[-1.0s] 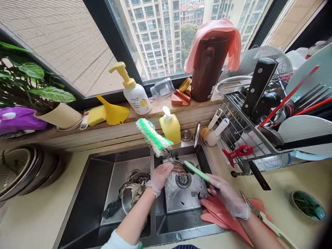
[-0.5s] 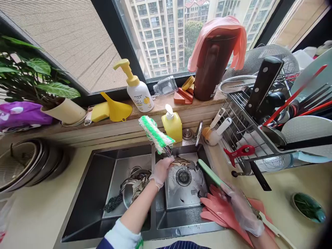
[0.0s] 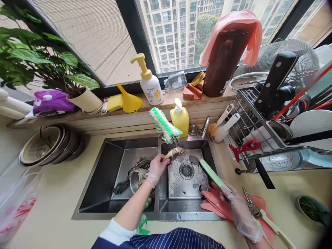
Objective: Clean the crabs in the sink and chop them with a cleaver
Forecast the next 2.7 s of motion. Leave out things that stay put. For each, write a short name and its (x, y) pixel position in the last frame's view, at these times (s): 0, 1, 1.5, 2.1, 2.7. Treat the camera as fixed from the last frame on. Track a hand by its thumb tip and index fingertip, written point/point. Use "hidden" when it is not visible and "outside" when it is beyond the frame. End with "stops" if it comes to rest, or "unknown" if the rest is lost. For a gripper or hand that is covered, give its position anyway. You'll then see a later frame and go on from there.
green-handled scrub brush: (213, 176) (213, 183) (211, 177) (195, 162) (186, 162)
brown crab top shell: (175, 153) (164, 186) (139, 179) hidden hidden
left hand: (168, 159)/(166, 161) (151, 198)/(155, 192) (144, 181)/(141, 178) (177, 157)/(180, 154) (178, 151)/(181, 153)
right hand: (221, 185)/(219, 181) (220, 194)/(220, 185) (218, 182)/(219, 176) (202, 164)/(197, 160) (192, 162)/(190, 158)

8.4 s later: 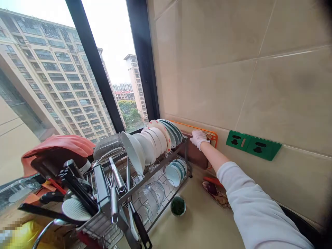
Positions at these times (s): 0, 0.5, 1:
reddish wooden cutting board: (197, 154) (198, 151) (246, 161)
right hand: (189, 138)/(191, 135) (190, 140)/(192, 136) (239, 140)/(251, 136)

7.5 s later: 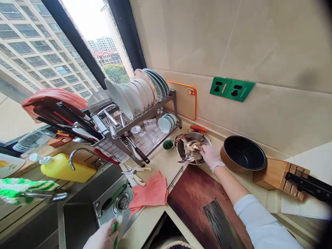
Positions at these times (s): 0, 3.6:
green and white striped cloth: (115, 231) outside
left hand: (120, 230)/(123, 223) (176, 204)/(180, 192)
right hand: (202, 152)/(202, 151) outside/(236, 247)

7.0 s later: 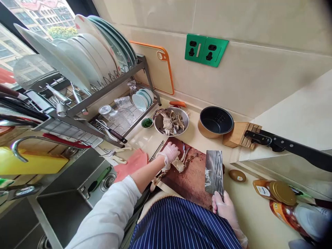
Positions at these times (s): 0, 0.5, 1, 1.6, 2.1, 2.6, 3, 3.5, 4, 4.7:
steel cleaver: (214, 173) (220, 175) (222, 174) (212, 172) (211, 174) (206, 172) (191, 168) (180, 161) (180, 159) (176, 160)
cleaned white crab body: (158, 178) (158, 178) (158, 178) (164, 169) (165, 167) (172, 170) (169, 169) (163, 170) stops
crab half with blue claw: (179, 165) (197, 174) (203, 169) (197, 166) stops
left hand: (180, 155)/(180, 156) (188, 170)/(189, 172) (194, 162)/(196, 164) (163, 178)/(161, 173) (157, 169)/(161, 167) (165, 169)/(169, 158) (171, 170)/(171, 162) (167, 166)/(169, 159) (169, 168)/(171, 158) (170, 165)/(171, 163)
right hand: (212, 190)/(216, 195) (218, 193)/(221, 197) (221, 194)/(223, 196) (212, 194)/(215, 196) (212, 195)/(213, 197) (210, 194)/(210, 194) (200, 187)/(200, 189) (191, 174)/(189, 172) (191, 170)/(188, 166) (189, 173)/(190, 175)

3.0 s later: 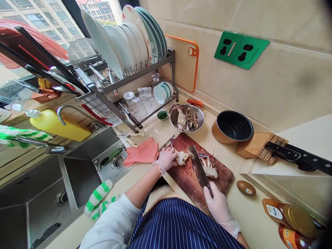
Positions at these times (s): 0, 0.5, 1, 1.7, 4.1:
steel cleaver: (198, 166) (188, 157) (189, 155) (184, 155) (183, 153)
cleaned white crab body: (182, 158) (176, 157) (174, 156) (175, 156) (168, 157)
left hand: (178, 164)/(178, 156) (174, 159)/(177, 153) (175, 161)/(180, 153) (177, 159)/(178, 158) (167, 154)/(168, 150)
right hand: (205, 186)/(204, 189) (198, 171)/(195, 170) (198, 168)/(195, 164) (196, 171)/(196, 173) (194, 165)/(194, 164)

